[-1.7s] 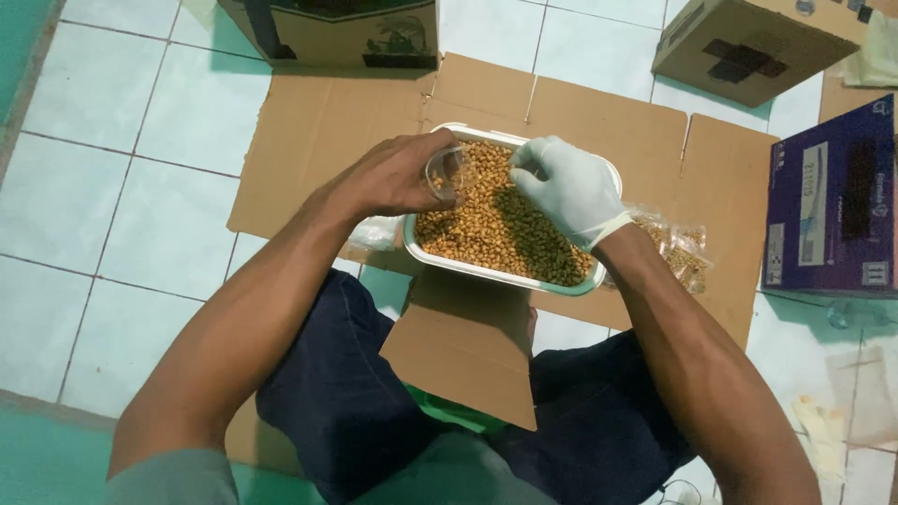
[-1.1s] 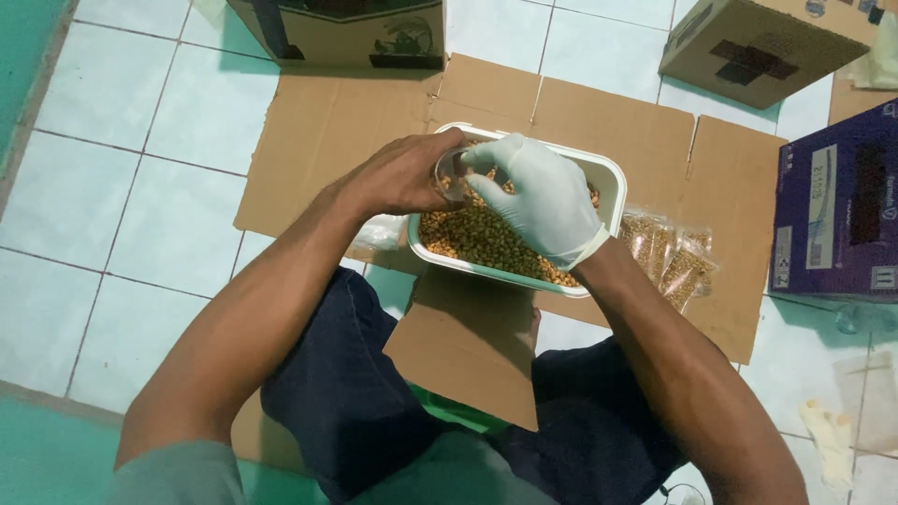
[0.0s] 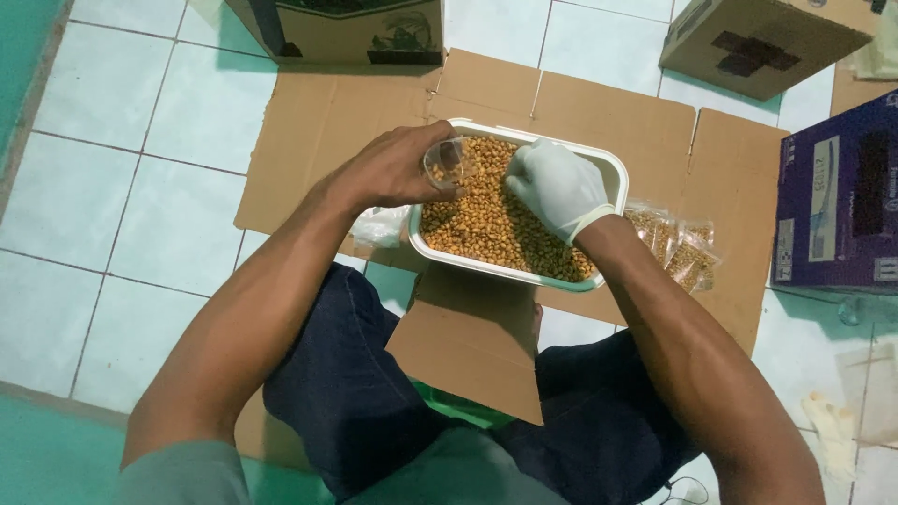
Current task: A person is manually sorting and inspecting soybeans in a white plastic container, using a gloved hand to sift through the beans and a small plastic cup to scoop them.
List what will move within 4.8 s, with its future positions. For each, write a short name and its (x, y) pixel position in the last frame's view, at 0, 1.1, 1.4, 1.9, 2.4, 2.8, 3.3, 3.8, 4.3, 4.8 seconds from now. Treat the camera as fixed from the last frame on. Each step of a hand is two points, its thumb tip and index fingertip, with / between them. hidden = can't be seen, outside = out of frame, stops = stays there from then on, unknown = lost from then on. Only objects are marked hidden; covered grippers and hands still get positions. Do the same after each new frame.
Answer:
right hand: (514, 183)/(517, 181) (520, 194)/(526, 181) (518, 207)/(525, 199) (508, 175)/(510, 172) (474, 180)/(467, 170) (516, 191)/(519, 179) (518, 202)/(524, 198) (521, 203)/(526, 198) (502, 163)/(499, 155) (468, 168)/(458, 157)

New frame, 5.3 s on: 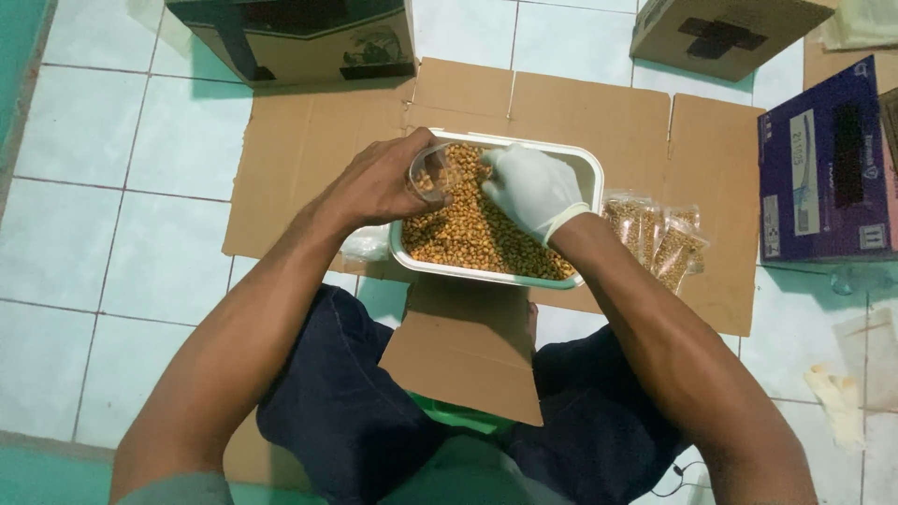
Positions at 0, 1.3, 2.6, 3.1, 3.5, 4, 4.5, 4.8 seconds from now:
left hand: (451, 203)/(436, 163) (444, 203)/(440, 160) (446, 197)/(433, 157) (431, 201)/(429, 157) (439, 203)/(438, 155) (445, 199)/(433, 156) stops
right hand: (486, 183)/(491, 169) (447, 181)/(446, 169) (498, 188)/(500, 185) (472, 160)/(471, 149) (442, 176)/(443, 164) (497, 193)/(505, 176) (500, 201)/(506, 199) (505, 187)/(507, 187)

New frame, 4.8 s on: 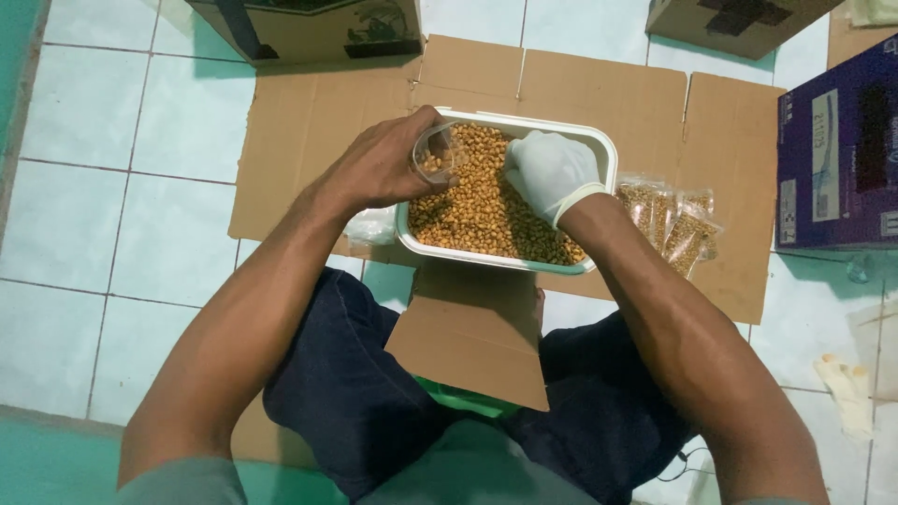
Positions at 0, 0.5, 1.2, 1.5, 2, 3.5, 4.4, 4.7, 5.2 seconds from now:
left hand: (454, 183)/(441, 142) (456, 185)/(443, 143) (444, 181)/(434, 139) (445, 183)/(434, 139) (445, 184)/(436, 137) (440, 185)/(435, 136) (435, 183)/(440, 131) (435, 183)/(432, 136) (442, 182)/(431, 134)
right hand: (514, 173)/(517, 173) (473, 148)/(472, 137) (499, 163)/(495, 137) (490, 178)/(491, 170) (507, 162)/(501, 155) (498, 177)/(496, 174) (457, 148)/(450, 134) (487, 122)/(482, 114) (536, 155)/(532, 149)

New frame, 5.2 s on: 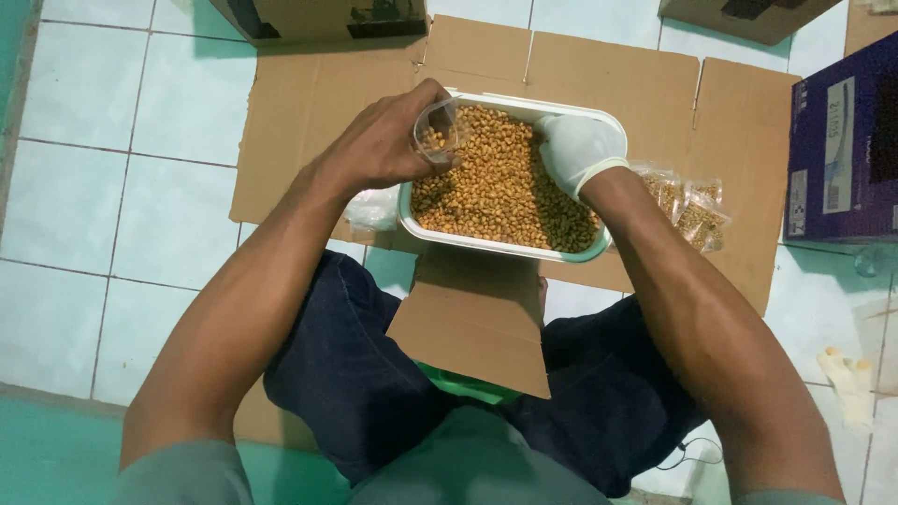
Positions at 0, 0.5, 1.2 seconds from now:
right hand: (544, 143)/(540, 137) (501, 165)/(492, 156) (501, 129)/(500, 119)

